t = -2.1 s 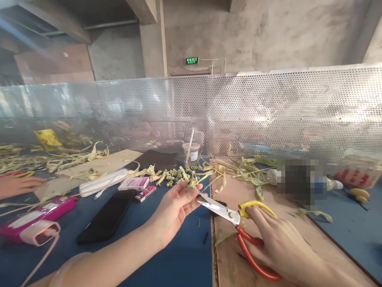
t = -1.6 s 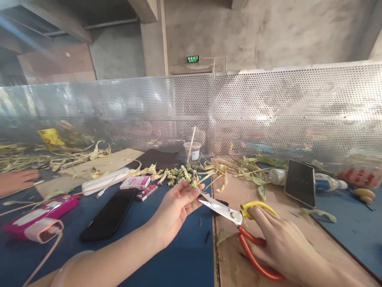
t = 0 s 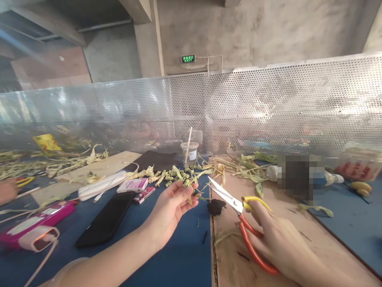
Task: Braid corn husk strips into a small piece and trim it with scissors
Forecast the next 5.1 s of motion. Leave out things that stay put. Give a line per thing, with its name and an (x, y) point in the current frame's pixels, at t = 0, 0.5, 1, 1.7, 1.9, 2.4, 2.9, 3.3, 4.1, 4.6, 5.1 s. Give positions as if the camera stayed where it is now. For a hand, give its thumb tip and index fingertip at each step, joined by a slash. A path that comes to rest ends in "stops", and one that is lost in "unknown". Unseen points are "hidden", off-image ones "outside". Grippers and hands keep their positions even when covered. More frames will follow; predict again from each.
scissors with red and yellow handles: (241, 210) (237, 216) (236, 219) (234, 221) (234, 222) (235, 222) (234, 221) (234, 221) (243, 211) (244, 217) (242, 222)
left hand: (192, 190)/(187, 188) (191, 187)/(188, 185) (191, 189)/(187, 187) (192, 189)/(187, 188) (193, 189)/(188, 188) (191, 189)/(186, 187) (192, 188)/(185, 187) (192, 189)/(187, 186) (193, 190)/(192, 185) (198, 192)/(198, 185) (192, 188)/(192, 186)
right hand: (245, 223)/(247, 214) (248, 232)/(243, 219) (248, 233)/(244, 221) (247, 234)/(244, 224) (247, 235)/(243, 224) (246, 236)/(245, 226) (245, 234)/(243, 225) (245, 235)/(245, 226) (243, 223)/(243, 209) (245, 230)/(243, 221) (239, 232)/(247, 237)

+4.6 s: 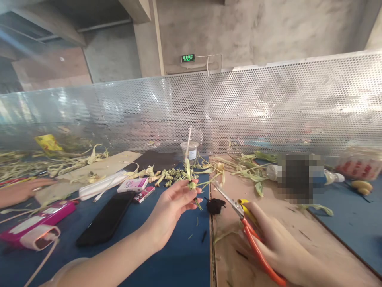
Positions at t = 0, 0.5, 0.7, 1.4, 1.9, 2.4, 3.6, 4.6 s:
scissors with red and yellow handles: (243, 216) (241, 221) (237, 221) (233, 219) (234, 219) (236, 220) (240, 223) (239, 224)
small braided corn husk piece: (191, 183) (188, 180) (189, 180) (187, 182) (194, 187) (195, 188) stops
left hand: (197, 192)/(197, 184) (191, 188)/(191, 185) (190, 187)/(192, 184) (185, 182)/(187, 184) (196, 190)/(196, 196) (197, 192)/(197, 198) (198, 194)/(199, 201) (201, 195)/(197, 196)
right hand: (243, 229)/(242, 220) (237, 231)/(246, 236) (237, 236)/(243, 237) (235, 231)/(241, 234) (237, 234)/(243, 236) (237, 233)/(246, 238) (238, 236)/(247, 243) (238, 242)/(255, 247)

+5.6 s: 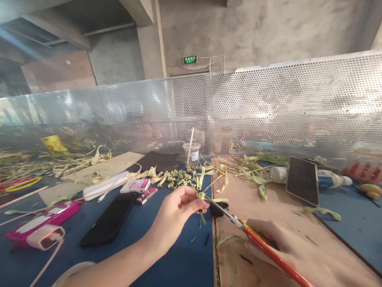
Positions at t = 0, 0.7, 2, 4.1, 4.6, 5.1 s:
right hand: (244, 247)/(263, 255) (245, 241)/(261, 248) (239, 249)/(240, 237) unknown

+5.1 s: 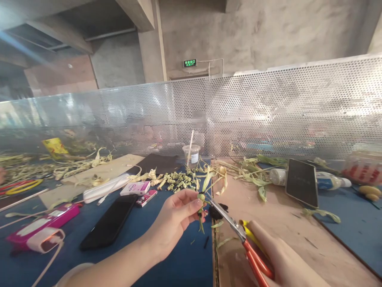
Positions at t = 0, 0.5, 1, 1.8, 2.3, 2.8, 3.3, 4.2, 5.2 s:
scissors with red and yellow handles: hidden (244, 237) (243, 236) (241, 237) (250, 223) (248, 230) (247, 233) (249, 239) (241, 227)
small braided corn husk piece: (201, 198) (203, 203) (203, 203) (203, 202) (201, 197) (205, 200) (209, 208) (209, 211) (225, 237)
left hand: (204, 202)/(199, 202) (206, 206)/(201, 208) (206, 208)/(200, 206) (206, 207)/(201, 207) (202, 201)/(198, 200) (206, 203)/(201, 203) (213, 212)/(205, 212) (211, 212)/(204, 215) (218, 242)/(224, 212)

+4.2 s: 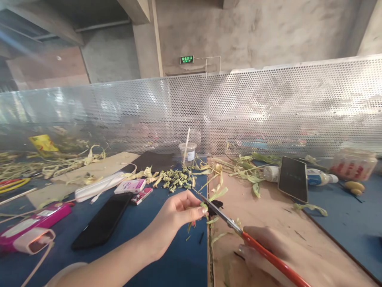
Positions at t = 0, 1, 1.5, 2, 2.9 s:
scissors with red and yellow handles: (242, 234) (235, 223) (239, 222) (241, 215) (248, 209)
small braided corn husk piece: (204, 207) (219, 232) (224, 229) (226, 231) (210, 216)
left hand: (206, 209)/(199, 212) (212, 238)/(219, 208) (211, 245)/(240, 221) (222, 241)/(223, 213) (211, 212)/(208, 210)
right hand: (240, 251)/(253, 262) (221, 246)/(230, 245) (225, 243)/(225, 234) (229, 235)/(232, 226) (242, 216)/(247, 221)

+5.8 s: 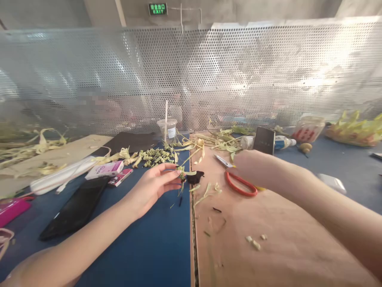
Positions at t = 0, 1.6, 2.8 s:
small braided corn husk piece: (182, 173) (177, 163) (178, 167)
left hand: (180, 173)/(178, 170) (175, 166)/(172, 162) (175, 169)/(172, 164)

